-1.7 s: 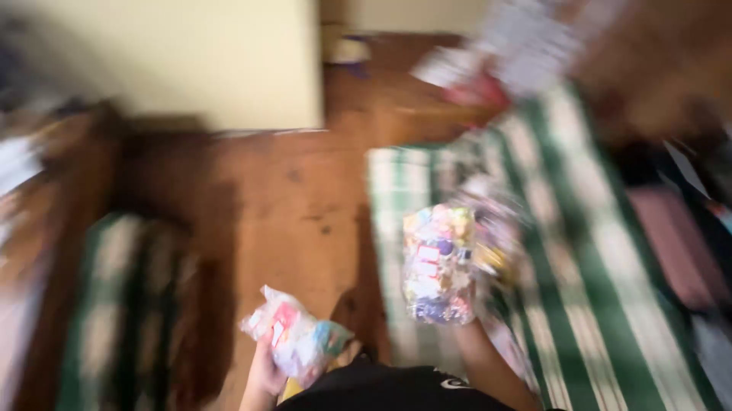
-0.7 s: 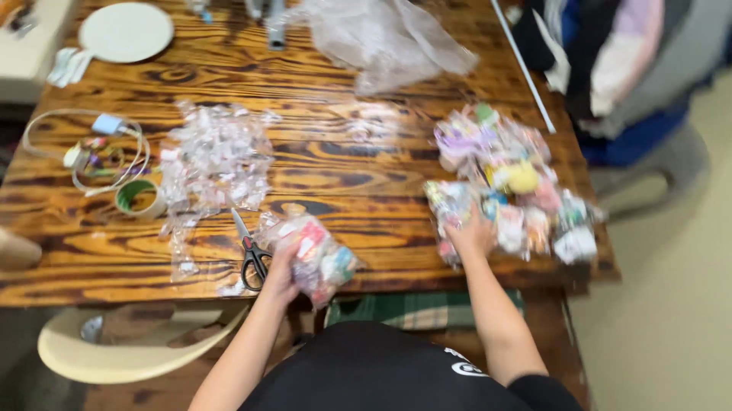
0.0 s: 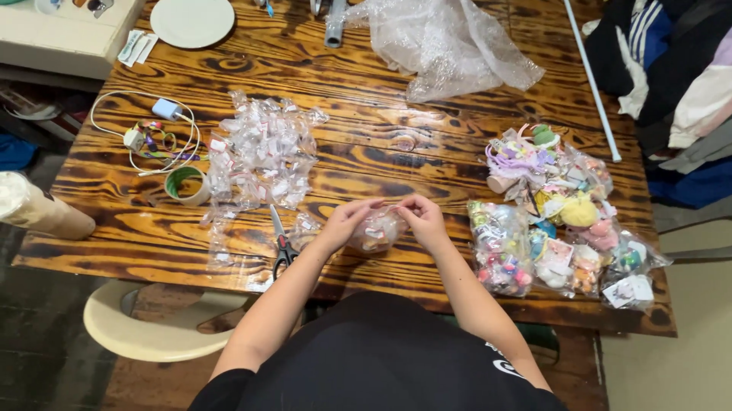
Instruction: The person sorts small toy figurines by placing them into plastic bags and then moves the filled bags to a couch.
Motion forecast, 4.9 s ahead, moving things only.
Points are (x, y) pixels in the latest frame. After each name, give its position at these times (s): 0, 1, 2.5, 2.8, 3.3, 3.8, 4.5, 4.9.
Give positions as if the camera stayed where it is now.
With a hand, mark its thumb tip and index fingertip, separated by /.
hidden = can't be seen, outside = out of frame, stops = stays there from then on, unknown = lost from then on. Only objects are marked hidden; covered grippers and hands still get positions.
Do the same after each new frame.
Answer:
clear zip bag with white labels: (376, 229) (360, 228) (359, 237) stops
pink figurine: hidden hidden (363, 203) (360, 198) (339, 206) (345, 216) (348, 192) (365, 179)
small bubble wrap pouch: hidden hidden (371, 200) (368, 197) (344, 208) (343, 211) (335, 191) (299, 177)
left hand: (370, 211)/(381, 201) (360, 243)/(353, 211) (362, 212)/(359, 201) (351, 210)/(349, 199) (319, 207)/(319, 206) (314, 205)/(316, 203) (333, 192)/(326, 183) (272, 168)/(274, 164)
right hand: (401, 210)/(400, 209) (365, 240)/(361, 220) (393, 204)/(393, 191) (389, 188)/(396, 178) (367, 202)/(373, 196) (368, 207)/(358, 196) (358, 185)/(345, 187) (380, 168)/(355, 172)

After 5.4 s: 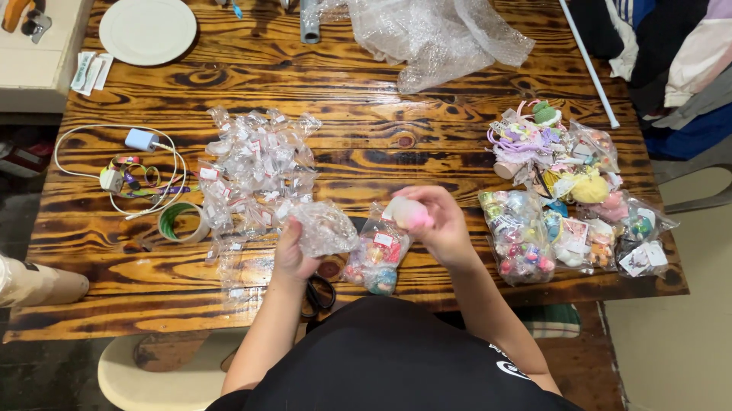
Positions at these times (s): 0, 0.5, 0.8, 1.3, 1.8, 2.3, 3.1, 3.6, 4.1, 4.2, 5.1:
pink figurine: (408, 213) (436, 211) (432, 189) (454, 183) (443, 190) hidden hidden (442, 201) stops
yellow and red figurine: hidden hidden hidden hidden hidden hidden (405, 207) (381, 203) (374, 209) (371, 205) (374, 215)
small bubble wrap pouch: (324, 228) (298, 215) (333, 197) (319, 167) (262, 154) stops
small bubble wrap pouch: hidden hidden hidden hidden hidden hidden (402, 205) (389, 201) (393, 206) (390, 203) (372, 209)
left hand: (292, 218)/(316, 205) (313, 210)/(332, 201) (346, 201)/(358, 197) (312, 200)/(301, 193) (328, 199)/(319, 186) (385, 216)/(390, 211) (381, 284)/(368, 225) (379, 206)/(385, 192) (350, 196)/(370, 187) (344, 196)/(363, 191) (348, 191)/(354, 197)
right hand: (411, 227)/(410, 196) (426, 221)/(444, 185) (454, 181)/(431, 173) (474, 178)/(457, 167) (434, 196)/(442, 181) (420, 200)/(412, 191) (411, 195)/(409, 196) (398, 225)/(401, 222) (417, 198)/(420, 194) (421, 194)/(423, 194) (395, 215)/(390, 211)

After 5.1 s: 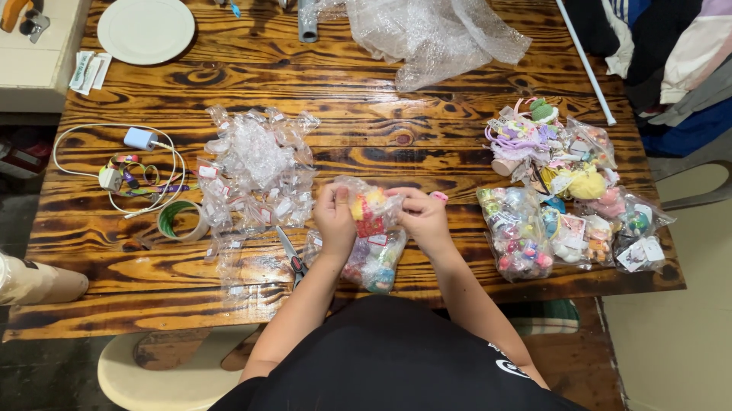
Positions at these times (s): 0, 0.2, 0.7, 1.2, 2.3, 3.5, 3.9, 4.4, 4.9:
yellow and red figurine: (369, 211) (371, 207) (376, 204) (432, 197) (436, 164) (435, 186) stops
small bubble wrap pouch: (257, 152) (257, 152) (257, 152) (257, 152) hidden (337, 133) (325, 79) (508, 55) (544, 66)
small bubble wrap pouch: (368, 205) (372, 205) (379, 206) (333, 196) (247, 149) (337, 134) (326, 83) (509, 57) (544, 66)
left hand: (344, 187)/(350, 193) (348, 187)/(352, 192) (347, 187)/(349, 184) (287, 189)/(295, 194) (235, 165)/(238, 161) (321, 174)/(295, 152) (285, 214)/(276, 200) (304, 232)/(306, 222) (360, 249)/(344, 225)
right hand: (390, 212)/(385, 208) (389, 210)/(382, 198) (391, 214)/(396, 194) (446, 186)/(417, 189) (430, 170)/(442, 163) (353, 138)/(363, 114) (339, 88)/(347, 61) (512, 59)/(537, 44) (444, 141)/(445, 137)

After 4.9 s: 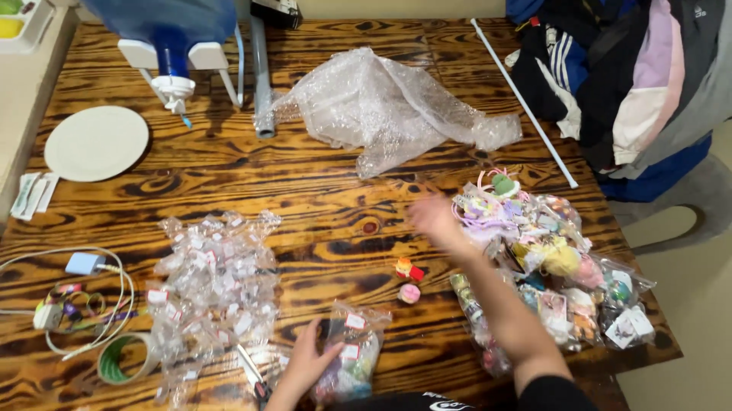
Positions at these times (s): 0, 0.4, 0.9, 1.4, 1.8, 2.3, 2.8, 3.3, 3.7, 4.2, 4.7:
clear zip bag with white labels: (351, 354) (361, 349) (366, 358) (369, 352) (370, 351) (366, 363) stops
purple and pink figurine: hidden hidden hidden hidden (389, 302) (383, 308) (349, 315) (341, 327) (343, 341) (388, 331) (433, 264)
small bubble wrap pouch: hidden hidden hidden hidden (393, 297) (395, 299) (362, 314) (354, 323) (356, 341) (339, 330) (261, 351)
left hand: (339, 346)/(321, 319) (357, 358)/(335, 318) (366, 390)/(340, 335) (362, 393)/(341, 339) (364, 399)/(339, 341) (388, 320)/(383, 292) (326, 294)/(335, 305) (304, 300)/(317, 314) (311, 297)/(321, 313) (288, 298)/(297, 299) (207, 339)/(218, 359)
right hand: (415, 222)/(416, 217) (368, 326)/(363, 325) (377, 353)/(370, 344) (377, 334)/(366, 324) (409, 273)/(409, 274) (420, 271)/(419, 270) (405, 316)/(397, 310) (394, 322)/(380, 320) (374, 355)/(361, 336) (398, 331)/(372, 315) (439, 267)/(423, 259)

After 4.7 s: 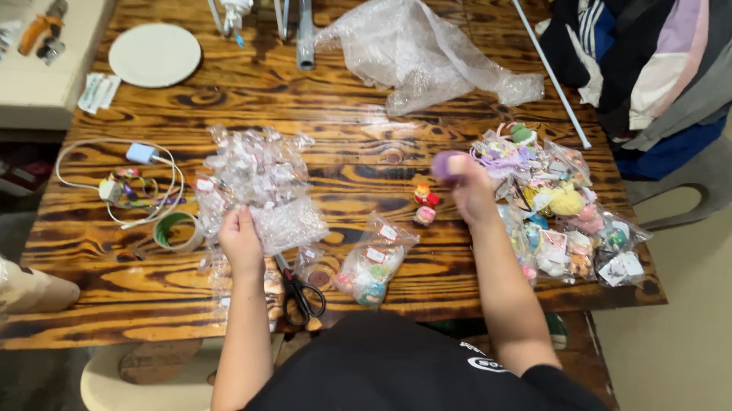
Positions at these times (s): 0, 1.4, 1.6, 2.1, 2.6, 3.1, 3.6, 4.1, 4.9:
purple and pink figurine: (447, 167) hidden (404, 201) stops
green and yellow figurine: hidden hidden hidden hidden hidden (407, 226) (373, 218) (360, 220) (391, 229)
small bubble wrap pouch: (288, 224) (365, 213) (434, 131) (505, 115) stops
small bubble wrap pouch: hidden hidden hidden hidden hidden (413, 221) (390, 213) (367, 215) (357, 223)
left hand: (244, 207)/(251, 226) (338, 205)/(336, 195) (325, 206)/(322, 196) (347, 239)/(346, 232) (367, 289)/(365, 248) (377, 275)/(365, 234) (360, 220)/(356, 215) (334, 207)/(337, 222) (327, 206)/(321, 215)
right hand: (452, 167)/(438, 165) (395, 195)/(393, 187) (459, 144)/(463, 137) (397, 221)/(388, 226) (396, 271)/(390, 267) (426, 213)/(425, 214) (426, 209)/(434, 200) (405, 220)/(398, 217) (404, 234)/(386, 214)

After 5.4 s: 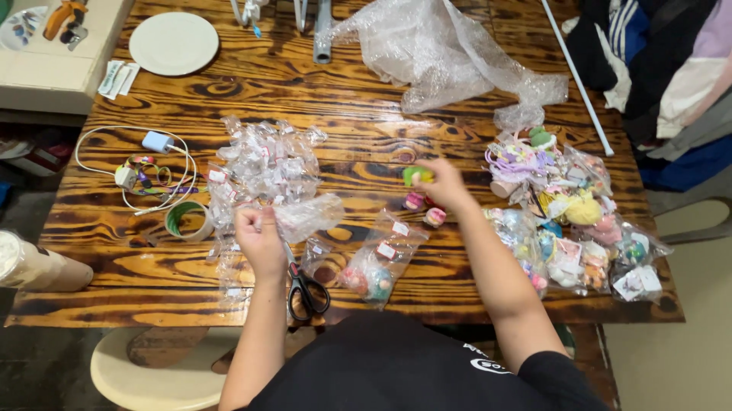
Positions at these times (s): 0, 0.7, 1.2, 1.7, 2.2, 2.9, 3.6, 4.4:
clear zip bag with white labels: (382, 259) (382, 259) (381, 257) (369, 275) (372, 274) (384, 283) stops
teal figurine: (379, 283) (379, 283) (375, 283) (378, 290) (388, 263) (385, 249) (364, 252) (418, 230)
small bubble wrap pouch: (309, 216) (359, 225) (486, 105) stops
small bubble wrap pouch: hidden hidden hidden hidden (392, 256) (394, 242) (375, 248) (347, 231)
left hand: (269, 207)/(263, 224) (349, 217)/(339, 216) (360, 277)/(345, 243) (359, 286)/(347, 258) (356, 281)/(348, 264) (370, 235)/(379, 227) (340, 224)/(337, 246) (299, 220)/(310, 233)
right hand: (416, 184)/(416, 164) (390, 200)/(381, 188) (424, 202)/(417, 200) (379, 275)/(375, 268) (403, 254)/(401, 246) (421, 237)/(426, 229) (404, 247)/(399, 243) (417, 251)/(417, 216)

